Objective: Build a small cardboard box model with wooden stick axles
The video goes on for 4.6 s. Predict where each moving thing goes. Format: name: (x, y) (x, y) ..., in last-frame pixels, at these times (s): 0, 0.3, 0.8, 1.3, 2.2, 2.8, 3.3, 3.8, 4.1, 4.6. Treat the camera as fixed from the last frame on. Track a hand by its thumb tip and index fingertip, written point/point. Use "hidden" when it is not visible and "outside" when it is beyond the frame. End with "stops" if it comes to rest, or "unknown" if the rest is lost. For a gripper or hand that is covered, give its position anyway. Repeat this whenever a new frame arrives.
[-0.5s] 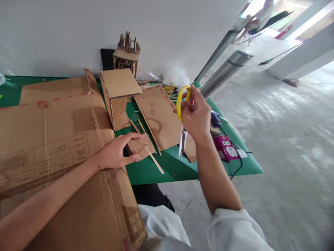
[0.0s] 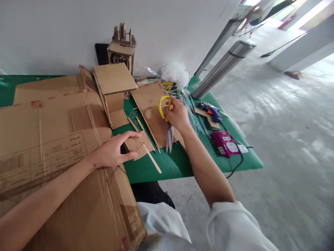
red and yellow handled scissors: (169, 124) (168, 123) (165, 124) (167, 122) (213, 152) (198, 158) (186, 162) (190, 161) stops
flat wooden stick: (152, 158) (152, 158) (146, 164) (153, 148) (164, 148) (169, 160) (168, 160) (170, 161) (168, 157) (167, 156)
left hand: (137, 155)/(140, 137) (137, 155)/(140, 136) (132, 155)/(140, 139) (129, 153)/(138, 137) (135, 153)/(136, 126) (136, 157)/(141, 130) (137, 158)/(141, 130) stops
right hand: (166, 108)/(165, 96) (163, 107)/(164, 98) (174, 119)/(160, 113) (172, 115)/(161, 114) (220, 159)/(216, 147) unknown

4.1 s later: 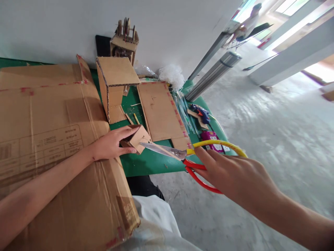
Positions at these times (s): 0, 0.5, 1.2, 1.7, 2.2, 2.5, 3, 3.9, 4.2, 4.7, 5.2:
red and yellow handled scissors: (184, 156) (183, 156) (180, 160) (176, 161) (178, 160) (177, 158) (179, 160) (180, 161) (178, 165) (176, 166) (174, 169)
right hand: (202, 158)/(196, 153) (205, 161)/(197, 158) (186, 164)/(187, 154) (177, 166)/(186, 158) (177, 164)/(187, 156) (179, 163)/(189, 157) (181, 165)/(188, 156) (185, 167)/(188, 157) (180, 173)/(189, 167) (175, 174)/(178, 167) (171, 183)/(177, 180)

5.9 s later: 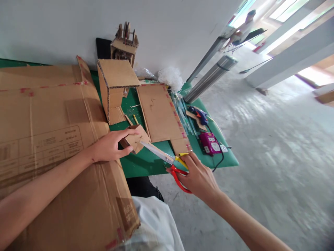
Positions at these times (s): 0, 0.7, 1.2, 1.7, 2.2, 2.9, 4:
red and yellow handled scissors: (172, 162) (168, 160) (170, 163) (168, 161) (170, 162) (170, 161) (181, 165)
flat wooden stick: (161, 152) (161, 149) (161, 149) (158, 147) (149, 141) (154, 147) (162, 158)
left hand: (132, 148)/(140, 134) (134, 149)/(140, 133) (133, 149)/(141, 133) (133, 146)/(138, 141) (133, 140)/(132, 141) (130, 136)/(127, 139) (135, 145)/(132, 145)
right hand: (170, 167)/(178, 160) (167, 167)/(176, 158) (168, 170)/(172, 163) (167, 168)/(175, 158) (169, 168)/(178, 160) (169, 166)/(177, 158) (190, 171)/(192, 161)

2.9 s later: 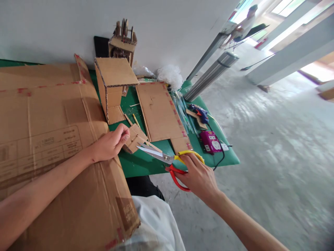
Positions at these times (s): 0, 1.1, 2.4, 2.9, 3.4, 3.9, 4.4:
red and yellow handled scissors: (170, 160) (181, 167) (189, 171) (190, 170) (205, 141) (181, 122) (181, 124)
small cardboard box: (134, 139) (135, 143) (140, 143) stops
flat wooden stick: (153, 146) (161, 157) (162, 154) (168, 161) (149, 154) stops
left hand: (129, 136)/(126, 139) (134, 145)/(132, 144) (141, 146)/(138, 147) (140, 147)/(137, 148) (138, 139)/(136, 141) (137, 136)/(134, 138) (134, 135)/(133, 138)
right hand: (169, 165)/(177, 158) (190, 170)/(192, 160) (215, 180)/(200, 177) (203, 177)/(199, 175) (199, 146)/(202, 143) (178, 126)/(182, 126) (150, 141)/(149, 139)

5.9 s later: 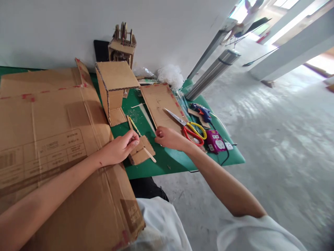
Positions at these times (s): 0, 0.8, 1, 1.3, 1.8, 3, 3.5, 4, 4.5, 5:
flat wooden stick: (150, 155) (155, 147) (150, 145) (144, 139) (144, 135) (143, 134) (146, 136) (146, 136) (146, 137) (148, 134)
flat wooden stick: (148, 120) (197, 182) (188, 170) (175, 153) (160, 140) (157, 136) (161, 139) (144, 146) (142, 144) (144, 142)
right hand: (157, 139)/(158, 139) (148, 153)/(146, 161) (143, 149)/(141, 156) (137, 144)/(137, 151) (135, 148)/(135, 150) (139, 146)/(135, 150) (142, 148)/(140, 148) (139, 151)/(136, 148) (138, 150)/(140, 149) (148, 137)/(143, 137)

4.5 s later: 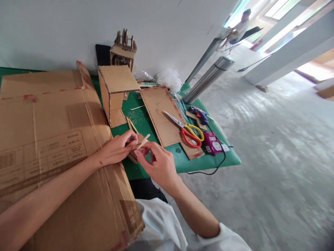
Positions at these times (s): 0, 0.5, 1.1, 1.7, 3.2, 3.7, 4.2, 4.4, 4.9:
small cardboard box: (137, 149) (139, 149) (140, 149) (150, 148) stops
flat wooden stick: (146, 138) (148, 135) (148, 134) (168, 122) (154, 130) stops
flat wooden stick: (142, 145) (143, 143) (146, 144) (177, 148) (166, 150) stops
left hand: (140, 142)/(135, 144) (140, 141)/(136, 142) (140, 142)/(136, 144) (142, 154)/(138, 155) (137, 143)/(135, 141) (137, 146)/(134, 140) (140, 155)/(132, 150) (140, 170)/(132, 161) (141, 173)/(133, 163)
right hand: (138, 151)/(140, 150) (148, 138)/(143, 138) (149, 135)/(145, 136) (169, 121)/(163, 123) unknown

